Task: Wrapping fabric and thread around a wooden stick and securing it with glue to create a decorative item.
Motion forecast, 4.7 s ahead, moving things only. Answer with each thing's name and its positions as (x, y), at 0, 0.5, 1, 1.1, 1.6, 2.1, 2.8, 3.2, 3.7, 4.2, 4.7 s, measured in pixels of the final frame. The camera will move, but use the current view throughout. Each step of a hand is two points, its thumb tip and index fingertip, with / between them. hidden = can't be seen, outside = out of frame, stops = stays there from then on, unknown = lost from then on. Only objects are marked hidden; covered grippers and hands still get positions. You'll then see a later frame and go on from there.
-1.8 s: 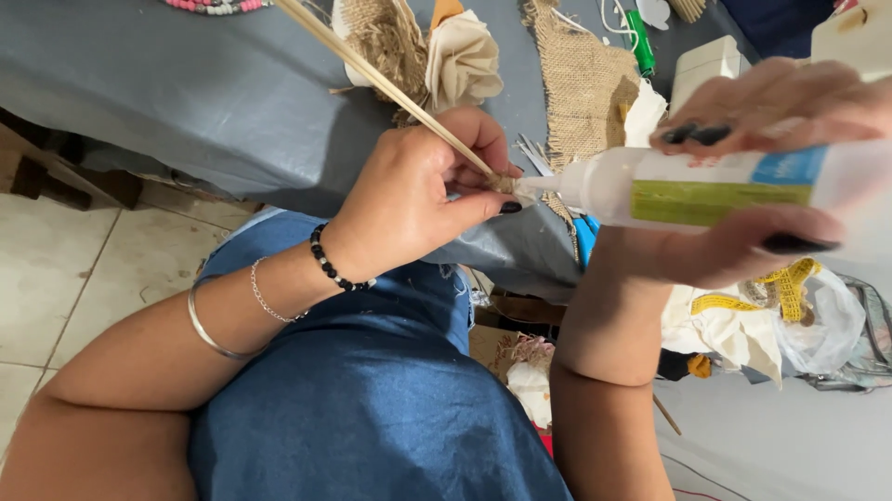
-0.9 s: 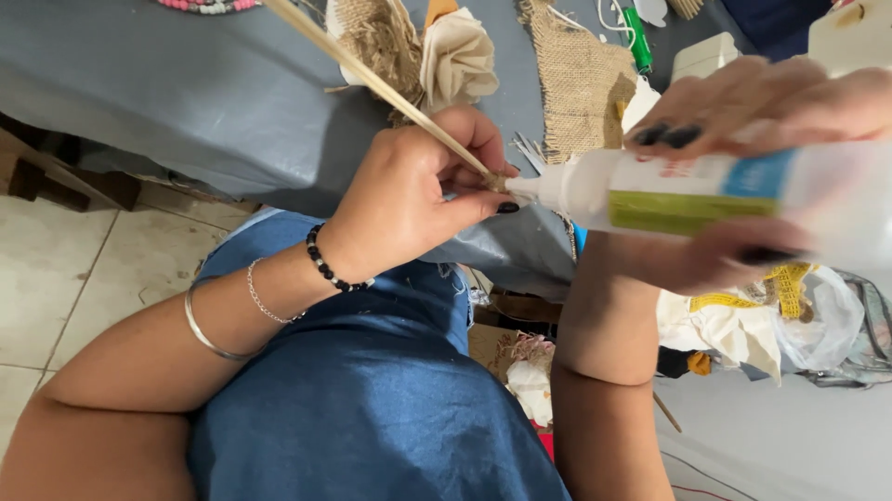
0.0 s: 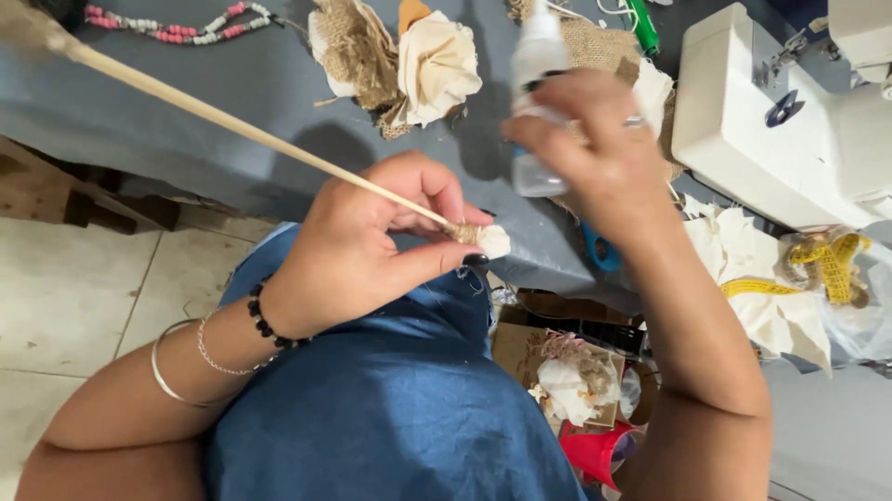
wooden stick with fabric buds: (279, 145) (277, 119) (277, 116) (281, 115) (289, 122) (298, 146) (323, 141) (356, 189) (323, 140) (320, 146) (335, 148)
clear glue bottle with green label: (541, 104) (512, 101) stops
blue-handled scissors: (591, 234) (619, 220) (638, 210) (651, 210) (624, 237) (577, 231) (617, 237) (659, 223) (581, 249) (582, 238) (627, 279)
left hand: (476, 252)/(447, 227) (473, 226)/(450, 205) (469, 221)/(445, 198) (467, 219)/(445, 198) (469, 218)/(449, 197) (471, 220)/(449, 205) (462, 228)/(455, 210) (457, 217)/(455, 211) (467, 216)/(449, 213) stops
right hand: (527, 125)/(515, 116) (577, 191)/(569, 170) (629, 220)/(632, 193) (641, 223)/(647, 204) (618, 240)/(611, 212) (551, 229)/(530, 207) (533, 218)/(500, 208) (540, 199)/(524, 223) (542, 236)/(527, 233) (534, 224)/(507, 214) (523, 246)/(521, 244)

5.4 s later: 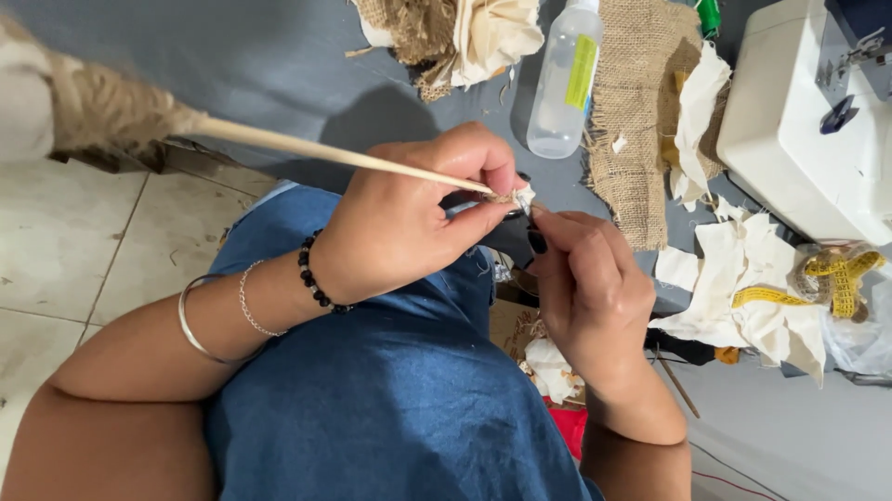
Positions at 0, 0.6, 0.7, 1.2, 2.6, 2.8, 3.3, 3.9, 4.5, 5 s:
wooden stick with fabric buds: (341, 156) (354, 191) (339, 157) (334, 114) (387, 98) (401, 92) (397, 98) (393, 111) (379, 121) (401, 157)
blue-handled scissors: (686, 267) (683, 249) (666, 238) (675, 246) (649, 164) stops
left hand: (510, 194)/(494, 195) (503, 200)/(497, 204) (507, 205)/(490, 206) (505, 207)/(489, 205) (544, 246)/(531, 219) (544, 248)/(529, 222) (530, 244)/(522, 221) (535, 252)/(528, 226) (543, 252)/(525, 229) (606, 234)/(624, 199)
right hand: (559, 240)/(545, 217) (594, 220)/(577, 211) (584, 211)/(582, 211) (569, 216)/(549, 213) (549, 252)/(558, 239) (549, 262)/(570, 230) (539, 257)/(588, 262) (549, 322)/(633, 275) (640, 363)/(648, 285) (620, 276)/(665, 177)

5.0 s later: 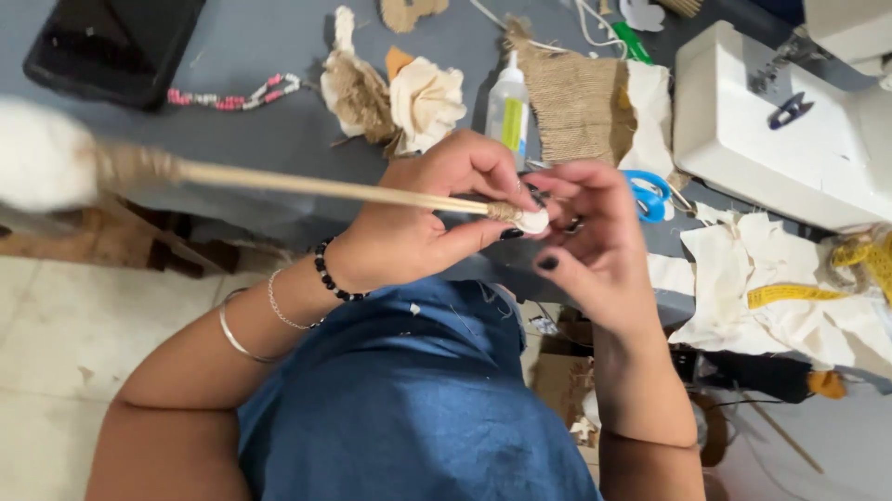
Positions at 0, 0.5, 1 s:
wooden stick with fabric buds: (341, 191) (418, 182) (431, 193)
left hand: (513, 226)/(506, 193) (526, 213)/(517, 184) (532, 209)/(519, 189)
right hand: (541, 260)/(564, 179) (579, 234)/(614, 201) (586, 228)/(607, 219)

